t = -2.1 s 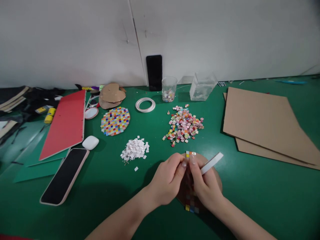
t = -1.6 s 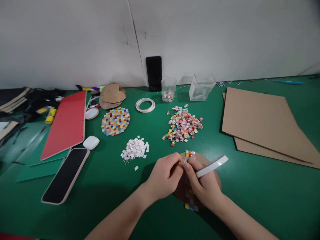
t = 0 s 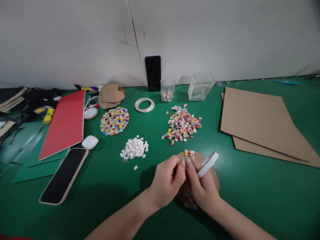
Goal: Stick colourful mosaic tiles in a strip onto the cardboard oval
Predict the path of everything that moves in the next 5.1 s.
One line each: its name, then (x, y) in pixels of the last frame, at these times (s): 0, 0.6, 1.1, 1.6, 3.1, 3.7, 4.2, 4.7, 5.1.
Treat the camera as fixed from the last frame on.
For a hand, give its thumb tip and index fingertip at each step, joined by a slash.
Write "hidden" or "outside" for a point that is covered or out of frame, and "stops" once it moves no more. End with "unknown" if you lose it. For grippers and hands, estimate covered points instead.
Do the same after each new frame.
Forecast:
white plastic tweezers: (208, 165) (208, 165) (208, 164) (209, 164) (206, 166) (220, 159) (217, 161) (213, 162) (210, 162)
left hand: (182, 163)/(178, 175) (182, 161)/(178, 175) (182, 160)/(178, 175) (181, 157)/(180, 172) (180, 165)/(178, 173) (168, 154)/(166, 167) (181, 155)/(180, 168) (188, 160)/(186, 173) (187, 161)/(188, 172)
right hand: (185, 162)/(182, 174) (186, 161)/(183, 175) (186, 162)/(182, 175) (187, 161)/(185, 176) (183, 163)/(183, 174) (197, 155)/(198, 171) (195, 157)/(198, 173) (190, 160)/(190, 173) (188, 161)/(190, 176)

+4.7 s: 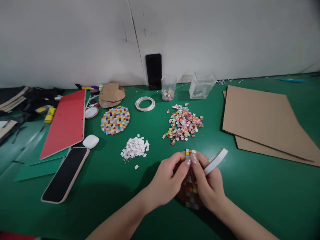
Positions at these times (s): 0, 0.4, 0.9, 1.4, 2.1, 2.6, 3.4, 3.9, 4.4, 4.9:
white plastic tweezers: (215, 162) (212, 162) (212, 161) (212, 161) (210, 162) (213, 163) (205, 162) (208, 163) (208, 161) (210, 163)
left hand: (189, 160)/(188, 173) (189, 161)/(189, 171) (188, 160)/(185, 172) (188, 160)/(186, 172) (183, 157)/(178, 170) (188, 160)/(190, 170) (180, 158)/(180, 167) (181, 160)/(178, 170) (184, 157)/(179, 171) (185, 162)/(184, 172)
right hand: (191, 159)/(192, 173) (189, 161)/(192, 176) (190, 158)/(190, 173) (190, 159)/(189, 172) (185, 161)/(185, 173) (190, 157)/(187, 168) (183, 159)/(184, 171) (184, 160)/(184, 171) (187, 158)/(187, 172) (187, 160)/(191, 175)

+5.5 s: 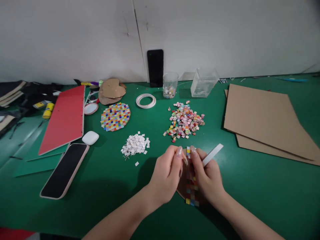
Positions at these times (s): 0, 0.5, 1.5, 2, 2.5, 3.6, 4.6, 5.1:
left hand: (180, 150)/(183, 164) (183, 148)/(181, 163) (136, 132)/(130, 140) (134, 139)/(133, 139) (134, 138)/(134, 136) (136, 138)/(136, 136) (136, 137)/(136, 134) (134, 137)/(136, 133)

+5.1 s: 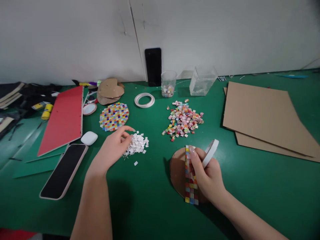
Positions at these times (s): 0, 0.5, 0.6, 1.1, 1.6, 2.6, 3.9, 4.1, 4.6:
white plastic tweezers: (210, 154) (211, 154) (211, 154) (211, 154) (211, 154) (210, 154) (187, 160) (179, 147) (183, 145)
left hand: (133, 136)/(135, 133) (136, 135)/(135, 131) (137, 137)/(135, 131) (135, 136)/(135, 131) (137, 139)/(135, 134) (141, 135)/(142, 135) (175, 151)/(182, 146) (167, 143)/(172, 140) (173, 146)/(177, 136)
right hand: (190, 150)/(193, 169) (189, 151)/(193, 170) (189, 151)/(193, 170) (190, 151)/(194, 170) (190, 151)/(193, 170) (190, 151)/(194, 170) (181, 169)/(180, 183) (185, 158)/(179, 160) (185, 153)/(179, 152)

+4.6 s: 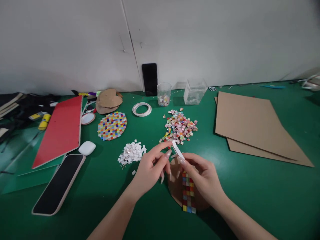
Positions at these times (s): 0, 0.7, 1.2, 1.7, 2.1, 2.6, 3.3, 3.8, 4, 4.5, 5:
white plastic tweezers: (178, 153) (170, 159) (170, 159) (170, 163) (173, 164) (173, 161) (172, 160) (173, 162) (172, 163) (171, 168) (172, 171)
small mosaic tile with white backing: hidden (159, 149) (159, 150) (160, 155) (161, 155) (161, 154) (162, 154) (160, 154) (160, 156) (158, 162) (159, 167)
left hand: (169, 154)/(173, 144) (160, 143)/(162, 149) (161, 145)/(166, 149) (161, 147)/(167, 152) (168, 157)/(169, 155) (166, 154)/(165, 155) (166, 154)/(165, 155) (167, 154)/(168, 155) (167, 154)/(167, 158) (165, 166)/(166, 164) (164, 172)/(167, 170)
right hand: (181, 160)/(175, 160) (177, 167)/(170, 169) (176, 166)/(172, 171) (175, 169)/(171, 172) (176, 168)/(171, 170) (176, 167)/(172, 169) (175, 168)/(170, 171) (177, 167)/(173, 171) (176, 167)/(172, 171) (177, 167)/(172, 173) (180, 169)/(175, 177)

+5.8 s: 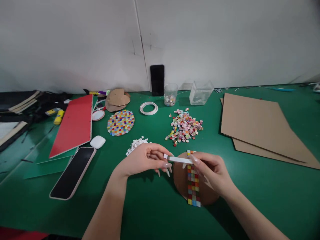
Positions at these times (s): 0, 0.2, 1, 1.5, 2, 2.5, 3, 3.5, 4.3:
white plastic tweezers: (181, 160) (179, 159) (178, 155) (180, 154) (180, 152) (183, 148) (181, 149) stops
small mosaic tile with white backing: (166, 157) (167, 157) (163, 143) (165, 140) (164, 146) (166, 148) (159, 140) (166, 145) (170, 146)
left hand: (169, 166)/(173, 158) (170, 165)/(173, 157) (164, 143)/(167, 147) (165, 141)/(165, 144) (165, 141)/(168, 146) (168, 144)/(175, 141) (162, 137)/(166, 138) (168, 140)/(171, 144) (172, 142)/(175, 147)
right hand: (190, 159)/(184, 165) (188, 159)/(183, 166) (188, 158)/(182, 164) (189, 158)/(182, 161) (188, 157)/(181, 162) (191, 155)/(185, 156) (189, 154)/(182, 155) (187, 156)/(181, 159) (188, 155)/(181, 156)

